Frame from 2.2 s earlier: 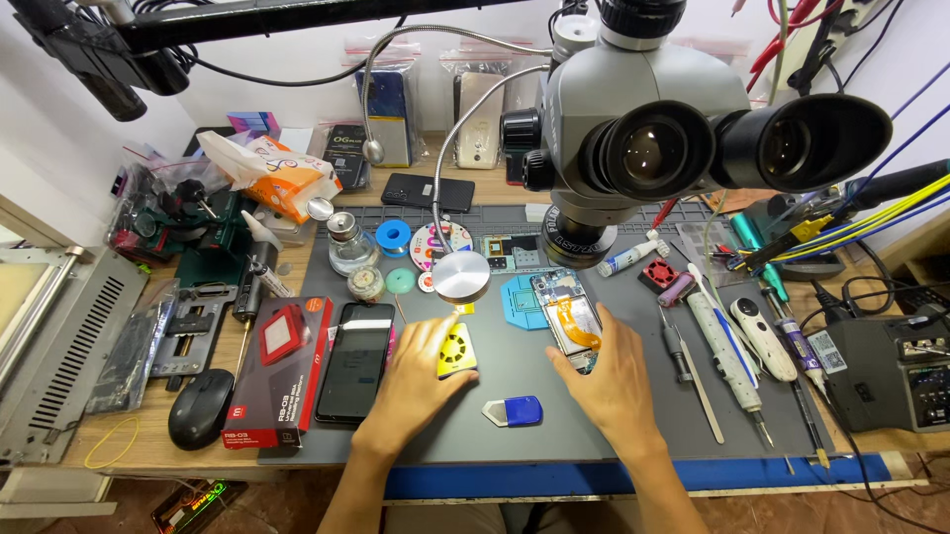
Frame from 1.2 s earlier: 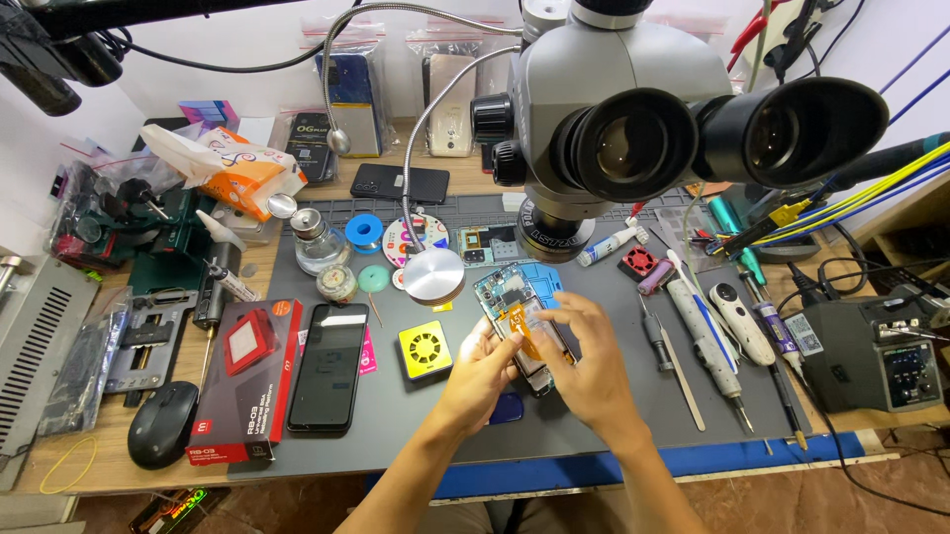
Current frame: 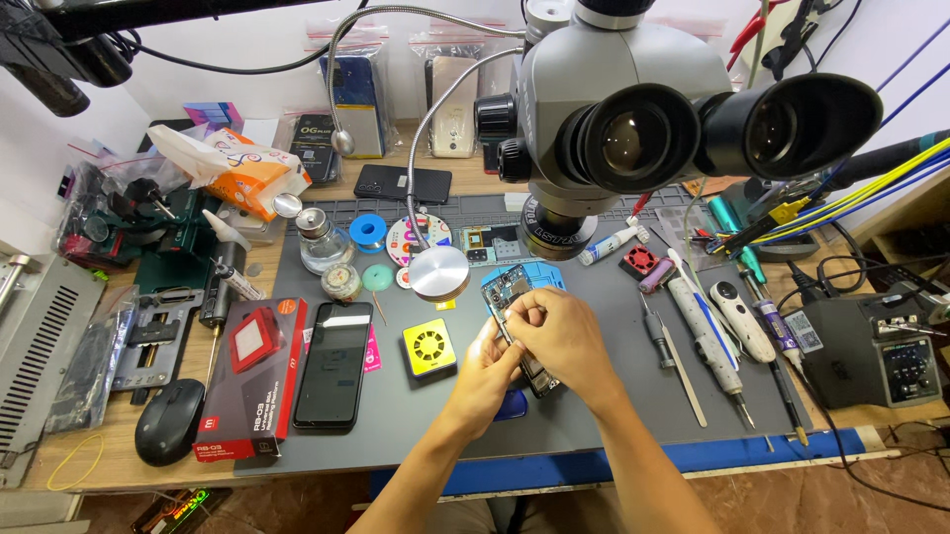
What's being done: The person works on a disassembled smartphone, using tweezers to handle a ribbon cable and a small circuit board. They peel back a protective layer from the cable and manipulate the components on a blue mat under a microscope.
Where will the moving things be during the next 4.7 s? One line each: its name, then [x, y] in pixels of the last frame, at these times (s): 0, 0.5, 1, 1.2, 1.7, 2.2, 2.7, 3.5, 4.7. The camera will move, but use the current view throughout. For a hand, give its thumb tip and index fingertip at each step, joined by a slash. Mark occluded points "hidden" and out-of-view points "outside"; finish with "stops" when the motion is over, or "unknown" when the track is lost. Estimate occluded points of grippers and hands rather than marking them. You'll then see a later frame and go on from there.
orange ribbon cable: hidden [533, 338] [532, 341] [531, 341] [535, 341] [517, 331] [516, 328] [524, 330] hidden
small blue circuit board: [506, 289] [509, 291] [511, 292] [512, 292] [515, 295] [491, 288] [487, 288] [487, 290] [507, 293]
left hand: [525, 341]/[517, 303] [525, 338]/[509, 300] [525, 342]/[509, 302] [528, 339]/[514, 300] [539, 336]/[526, 295] [516, 329]/[495, 290] [516, 329]/[493, 294] [512, 328]/[489, 294] [522, 331]/[517, 304]
right hand: [508, 320]/[517, 327] [566, 275]/[550, 285] [565, 280]/[556, 309] [556, 278]/[545, 313] [547, 271]/[538, 306] [559, 339]/[555, 341] [546, 351]/[545, 352] [557, 338]/[552, 337] [537, 293]/[534, 298]

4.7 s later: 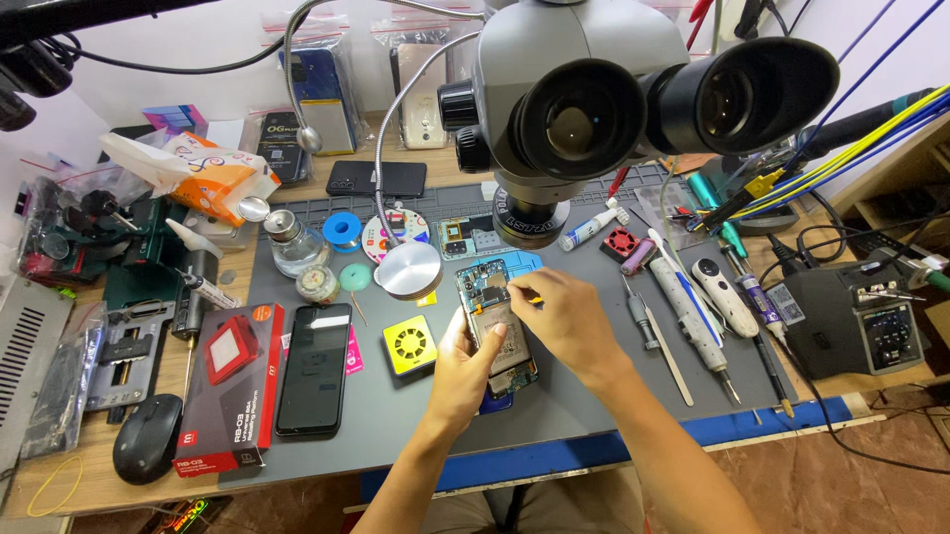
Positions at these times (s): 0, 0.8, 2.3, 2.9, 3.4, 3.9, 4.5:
gray precision screwdriver: [638, 314] [638, 314] [630, 292] [583, 307] [569, 300] [553, 300] [549, 290]
right hand: [514, 285]/[511, 290] [515, 287]/[517, 294] [621, 295]/[634, 290] [556, 308]/[558, 294] [550, 300]/[549, 292] [534, 306]/[546, 281] [536, 303]/[539, 264]

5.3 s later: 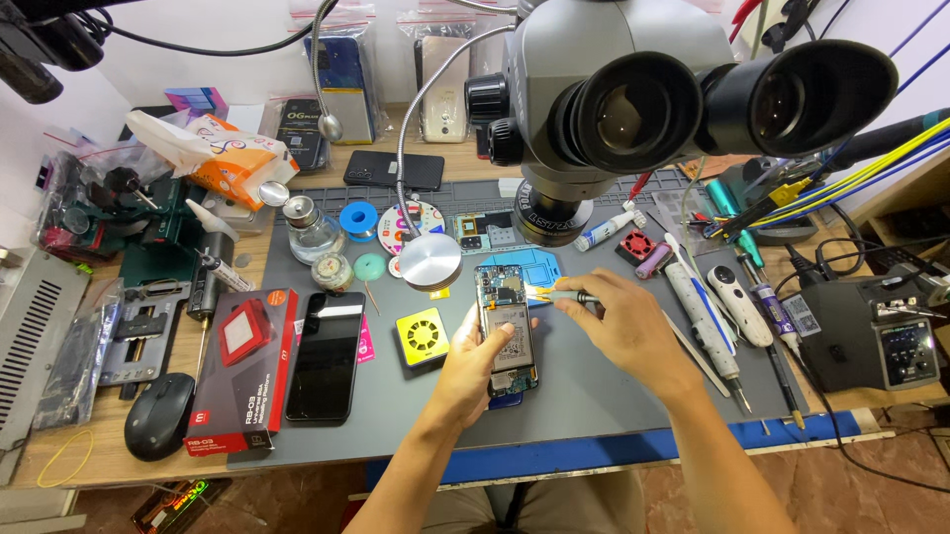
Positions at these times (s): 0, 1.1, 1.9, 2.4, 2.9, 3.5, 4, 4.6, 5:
opened smartphone chassis: [506, 329] [452, 355] [526, 331] [539, 332] [540, 329] [546, 336] [545, 346] [530, 339] [520, 334]
small blue circuit board: [502, 288] [437, 312] [519, 297] [533, 295] [533, 293] [539, 297] [542, 300] [562, 335] [557, 318]
gray precision screwdriver: [582, 300] hidden [638, 283] stops
left hand: [515, 328]/[505, 287] [455, 354]/[449, 315] [532, 340]/[529, 306] [546, 335]/[544, 301] [547, 334]/[546, 303] [552, 339]/[548, 306] [551, 343]/[549, 311] [523, 335]/[526, 305] [522, 329]/[518, 300]
right hand: [559, 304]/[559, 291] [528, 301]/[509, 280] [556, 303]/[543, 292] [561, 297]/[557, 290] [569, 292]/[560, 289] [565, 296]/[562, 294] [574, 295]/[569, 295] [594, 353]/[593, 345] [584, 347]/[589, 334]

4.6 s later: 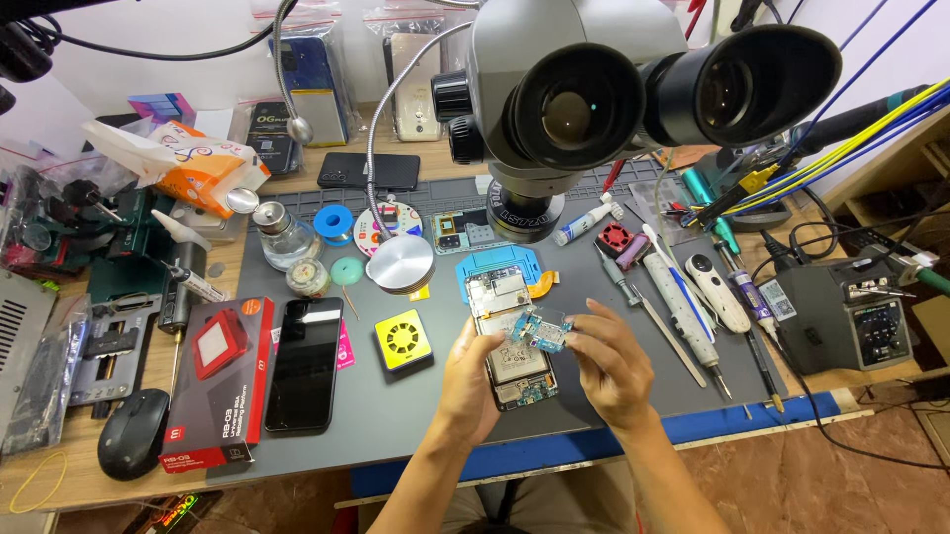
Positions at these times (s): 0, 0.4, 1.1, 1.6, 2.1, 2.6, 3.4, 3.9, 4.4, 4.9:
opened smartphone chassis: [511, 337] [500, 332] [484, 331] [487, 331] [485, 330] [485, 330] [488, 331] [480, 331] stops
small blue circuit board: [540, 331] [536, 314] [523, 268] [514, 262] [513, 262] [515, 263] [535, 270] [542, 273] [538, 276] [526, 269]
left hand: [502, 333]/[506, 302] [501, 326]/[497, 297] [484, 325]/[481, 293] [486, 324]/[485, 295] [485, 323]/[481, 293] [483, 324]/[480, 293] [486, 327]/[488, 295] [477, 326]/[476, 295] stops
right hand: [573, 348]/[571, 340] [563, 342]/[567, 329] [549, 273]/[545, 266] [539, 266]/[535, 260] [539, 266]/[534, 258] [541, 264]/[537, 256] [555, 292]/[553, 275] [564, 296]/[563, 284] [556, 301]/[555, 289] [537, 288]/[537, 282]

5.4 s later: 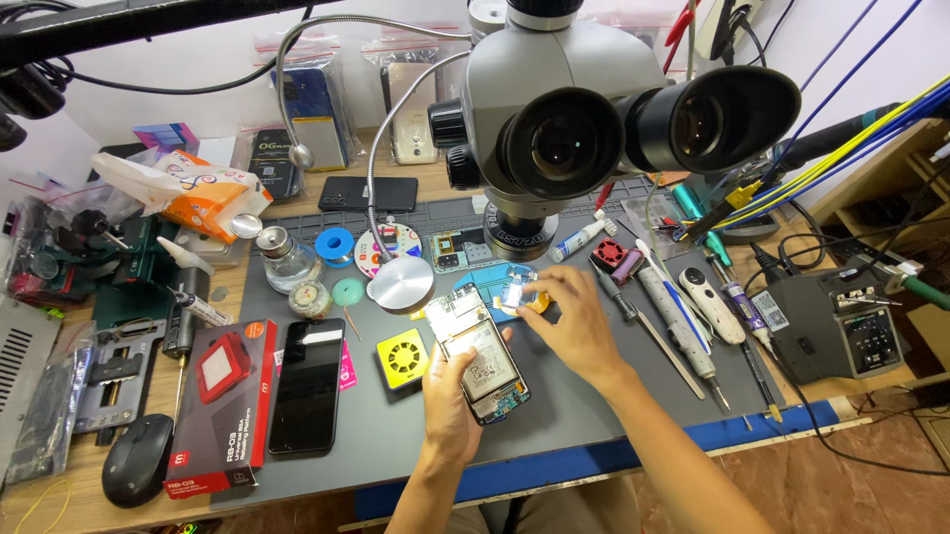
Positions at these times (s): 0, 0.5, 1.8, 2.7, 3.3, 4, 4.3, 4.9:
opened smartphone chassis: [477, 353] [475, 356] [474, 354] [476, 353] [489, 354] [577, 365] [567, 372] [595, 349]
left hand: [474, 345]/[469, 313] [469, 347]/[469, 317] [470, 346]/[467, 315] [472, 347]/[471, 315] [482, 349]/[480, 313] [505, 363]/[503, 340] [500, 357]/[499, 340] [513, 320]/[533, 263]
right hand: [521, 311]/[526, 292] [520, 310]/[530, 265] [524, 317]/[534, 272] [526, 319]/[535, 271] [531, 341]/[537, 304] [591, 410]/[592, 332] [582, 419]/[583, 347] [598, 393]/[614, 330]

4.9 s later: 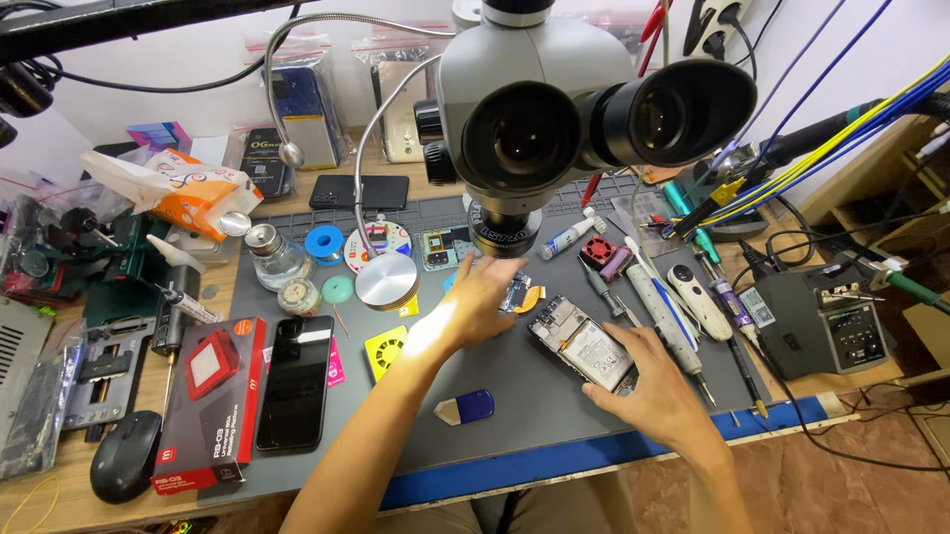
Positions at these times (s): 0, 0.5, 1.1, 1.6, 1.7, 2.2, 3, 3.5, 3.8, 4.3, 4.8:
opened smartphone chassis: [585, 346] [597, 335] [538, 305] [537, 309] [537, 308] [537, 309] [539, 310] [492, 326] [474, 330] [483, 340] [484, 343]
small blue circuit board: [515, 292] [517, 319] [535, 378] stops
long metal tweezers: [635, 320] [635, 320] [635, 320] [635, 320] [635, 320] [635, 320] [635, 320] [635, 320] [660, 326] [642, 292] [538, 292]
left hand: [505, 318]/[525, 261] [510, 344]/[533, 287] [528, 373]/[518, 351] [493, 345]/[493, 336] [495, 345]/[495, 335] [495, 348]/[497, 341] [494, 347]/[497, 343] [498, 342]/[492, 310] [471, 327]/[473, 298] [477, 330]/[468, 303] [479, 334]/[470, 304]
right hand: [588, 390]/[604, 327] [600, 373]/[623, 314] [545, 343]/[562, 285] [546, 346]/[565, 288] [545, 345]/[564, 288] [546, 343]/[564, 287] [548, 344]/[565, 288] [496, 376]/[523, 320] [648, 334]/[662, 320] [649, 312]/[637, 303] [544, 299]/[539, 286]

